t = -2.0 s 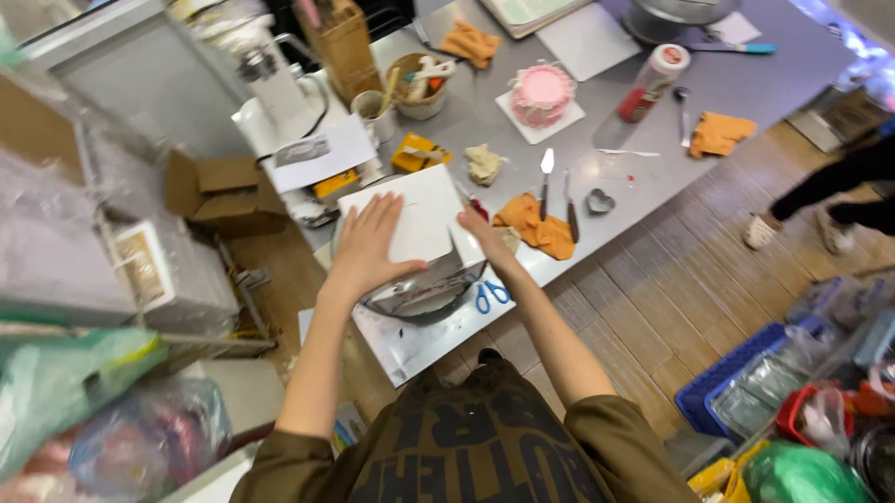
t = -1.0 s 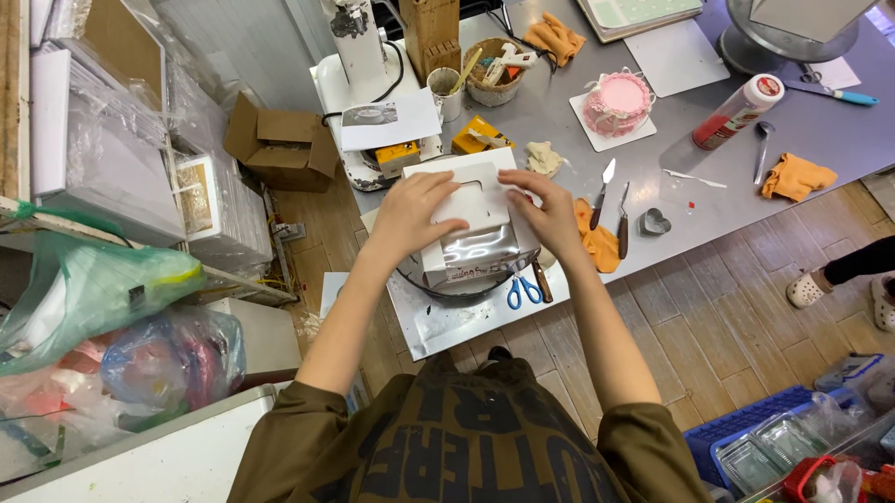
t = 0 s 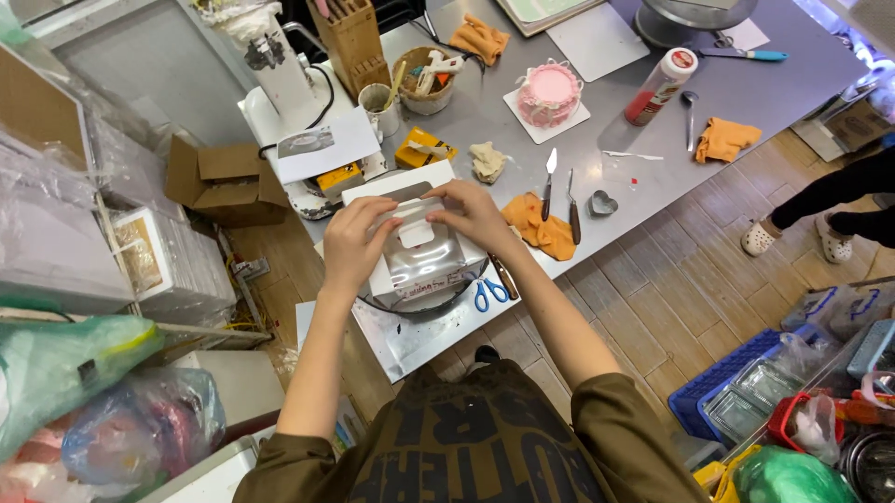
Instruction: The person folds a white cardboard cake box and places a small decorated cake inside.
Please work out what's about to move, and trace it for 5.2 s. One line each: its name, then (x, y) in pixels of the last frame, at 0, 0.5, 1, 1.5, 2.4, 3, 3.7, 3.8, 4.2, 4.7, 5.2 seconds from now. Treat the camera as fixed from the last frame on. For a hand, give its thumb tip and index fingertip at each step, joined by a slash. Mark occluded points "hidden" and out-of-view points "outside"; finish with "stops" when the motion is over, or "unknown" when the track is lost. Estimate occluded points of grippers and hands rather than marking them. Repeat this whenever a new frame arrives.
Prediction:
white windowed cake box with cake inside: (413, 235) (415, 232) (413, 236) (410, 238) (407, 233) (413, 236) (511, 206) (546, 195) (635, 157) (710, 139) (743, 116)
red and white canister: (660, 85) (660, 85) (660, 85) (660, 85) (660, 85) (660, 85) (660, 85) (660, 85) (660, 85) (660, 85) (646, 60)
left hand: (396, 219)/(391, 206) (397, 236)/(387, 197) (400, 258)/(379, 201) (402, 264)/(379, 209) (403, 250)/(374, 200) (345, 247)/(357, 228) (438, 206)/(437, 192) (475, 191)/(469, 180) (593, 144)/(567, 142) (643, 82)/(628, 75) (656, 78)/(636, 50)
right hand: (427, 219)/(426, 195) (441, 212)/(434, 186) (424, 237)/(420, 194) (415, 255)/(418, 198) (416, 245)/(416, 195) (473, 206)/(456, 201) (577, 197)/(551, 206) (609, 192)/(579, 198) (675, 163)/(641, 172) (714, 147)/(679, 156) (738, 127)/(705, 135)

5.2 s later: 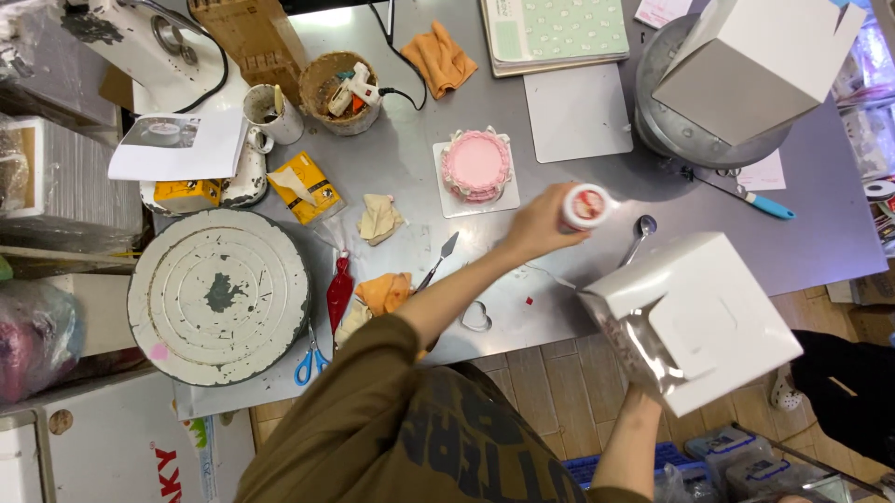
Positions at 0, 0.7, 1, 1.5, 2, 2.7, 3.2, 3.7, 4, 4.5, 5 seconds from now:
white windowed cake box with cake inside: (688, 321) (616, 212) (618, 200) (607, 189) stops
red and white canister: (582, 208) (377, 282) (387, 283) (410, 290) (717, 278) (720, 242) (720, 242) (720, 242) (720, 242) hidden hidden
small pink cake on white board: (475, 166) (475, 166) (475, 166) (475, 166) (475, 166) (475, 166) (479, 177) (423, 177) (266, 268) (176, 326) (135, 404)
left hand: (586, 237)/(576, 187) (393, 305)/(355, 262) (402, 308)/(364, 262) (438, 316)/(409, 262) (480, 272)/(475, 243) (444, 219)/(439, 200) (449, 219)/(446, 201) (392, 241)/(388, 218) (269, 334)/(259, 310) (204, 374)/(186, 360) (156, 496)/(144, 492)
right hand: (688, 320)/(656, 299) (658, 260)/(638, 239) (652, 246)/(641, 231) (614, 269)/(627, 252) (678, 283)/(749, 279) (576, 261)/(578, 247) (518, 201)/(514, 198) (482, 208)/(476, 198) (348, 274)/(344, 262) (276, 314)/(283, 298) outside

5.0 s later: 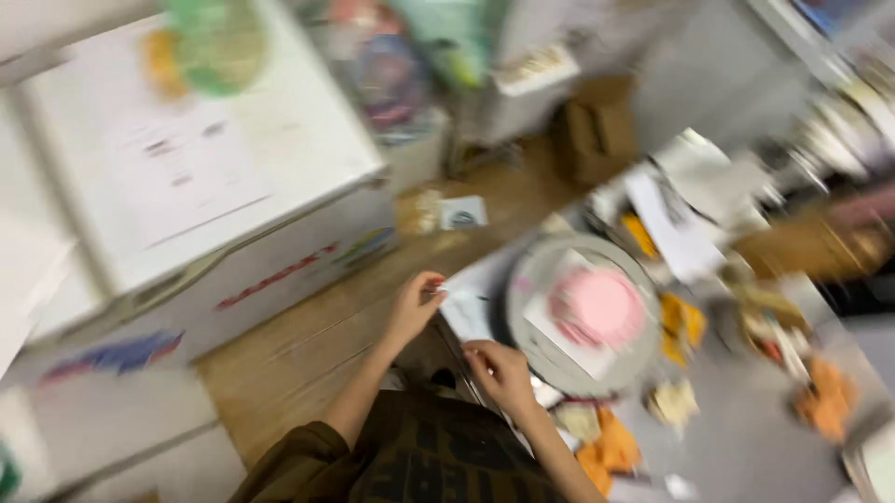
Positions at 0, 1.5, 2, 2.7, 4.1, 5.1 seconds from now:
empty white foldable cake box: (25, 279) outside (133, 350) (281, 377) (225, 311) (226, 351)
left hand: (445, 294)/(441, 281) outside outside/(9, 324) (291, 311)/(323, 265) (140, 288)/(108, 249) (297, 329)/(302, 311)
right hand: (474, 357)/(472, 347) (127, 275)/(118, 267) (310, 317)/(301, 319) (345, 363)/(345, 337) (307, 335)/(334, 270) (336, 338)/(351, 329)

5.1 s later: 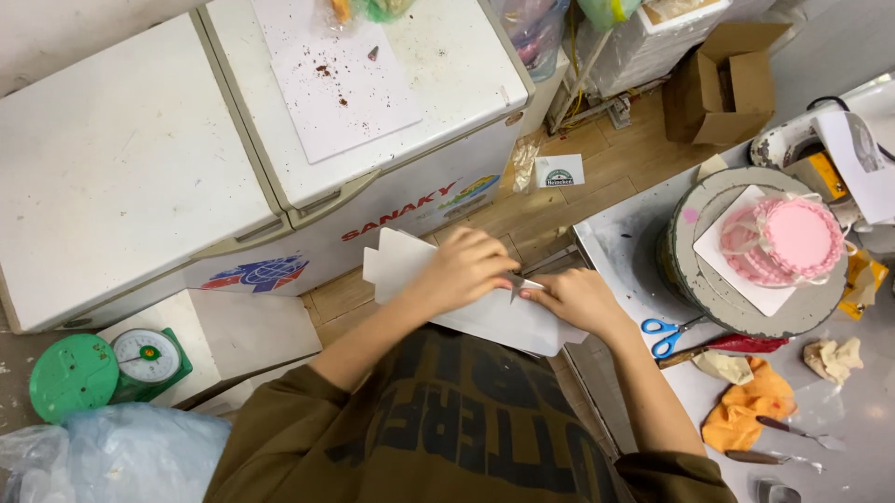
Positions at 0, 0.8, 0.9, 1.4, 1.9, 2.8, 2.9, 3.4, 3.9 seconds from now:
empty white foldable cake box: (475, 296) (492, 290) (491, 289) (498, 284) (502, 283) (461, 291) (458, 286) (456, 234) (523, 225)
left hand: (503, 283)/(507, 267) (509, 269)/(509, 260) (505, 262)/(504, 257) (498, 246)/(494, 244) (488, 234)/(481, 225) (484, 278)/(500, 283) (479, 285)/(488, 286) (478, 237)/(490, 232) (473, 252)/(427, 180)
right hand: (524, 297)/(528, 290) (534, 288)/(544, 282) (536, 287)/(545, 281) (543, 280)/(551, 270) (551, 277)/(557, 266) (483, 292)/(484, 265) (485, 289)/(488, 264) (474, 246)/(506, 191) (566, 218)/(574, 192)

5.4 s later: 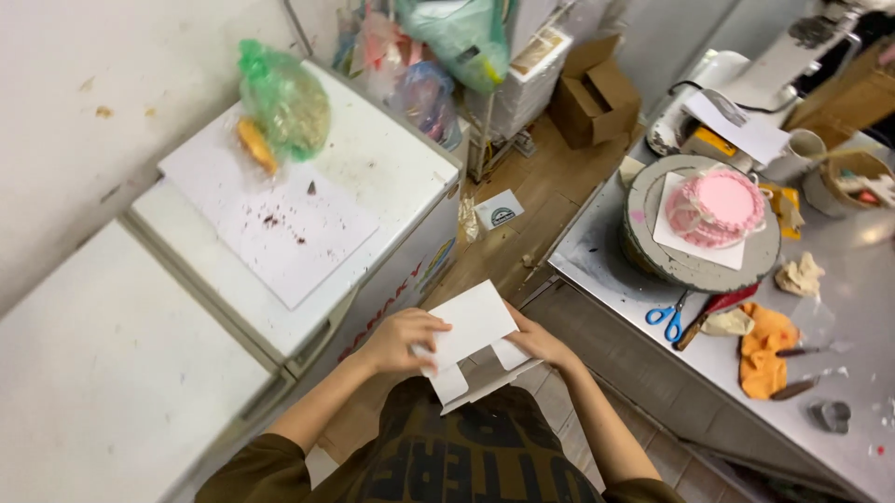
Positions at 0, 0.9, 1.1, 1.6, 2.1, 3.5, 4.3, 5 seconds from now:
empty white foldable cake box: (475, 342) (480, 314) (494, 340) (530, 424) (590, 449) (618, 455) (706, 481) outside
left hand: (438, 373)/(432, 341) (460, 329)/(445, 275) (434, 324)/(430, 287) (501, 396)/(504, 356) (569, 419)/(577, 415) (595, 402)/(595, 388) (650, 459)/(676, 393) (722, 406)/(727, 404)
right hand: (502, 332)/(500, 300) (489, 330)/(526, 301) (505, 357)/(528, 292) (527, 424)/(545, 354) (579, 451)/(622, 390) (635, 428)/(659, 406) outside/(771, 473) outside

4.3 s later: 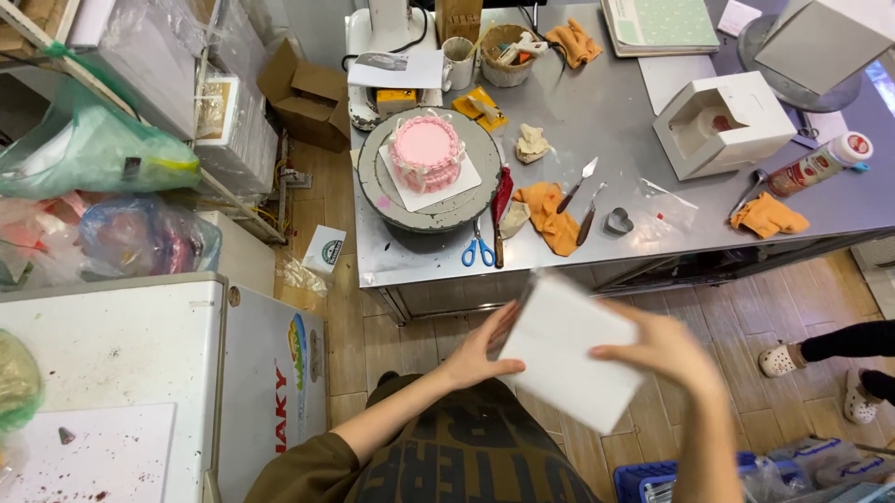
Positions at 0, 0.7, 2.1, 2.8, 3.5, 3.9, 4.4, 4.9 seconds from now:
empty white foldable cake box: (571, 349) (655, 207) (565, 356) (559, 355) (586, 300) (591, 216) (681, 126) (671, 112)
left hand: (523, 372)/(512, 300) (539, 285)/(544, 280) (507, 400)/(555, 311) (527, 351)/(519, 345) (525, 287)/(543, 272) (543, 212)/(551, 186) (639, 137)/(645, 110) (638, 125)/(642, 100)
right hand: (595, 354)/(606, 301) (645, 363)/(713, 315) (564, 347)/(537, 346) (566, 358)/(540, 355) (587, 321)/(562, 311) (806, 273)/(765, 244) (819, 92)/(869, 68) (833, 86)/(864, 60)

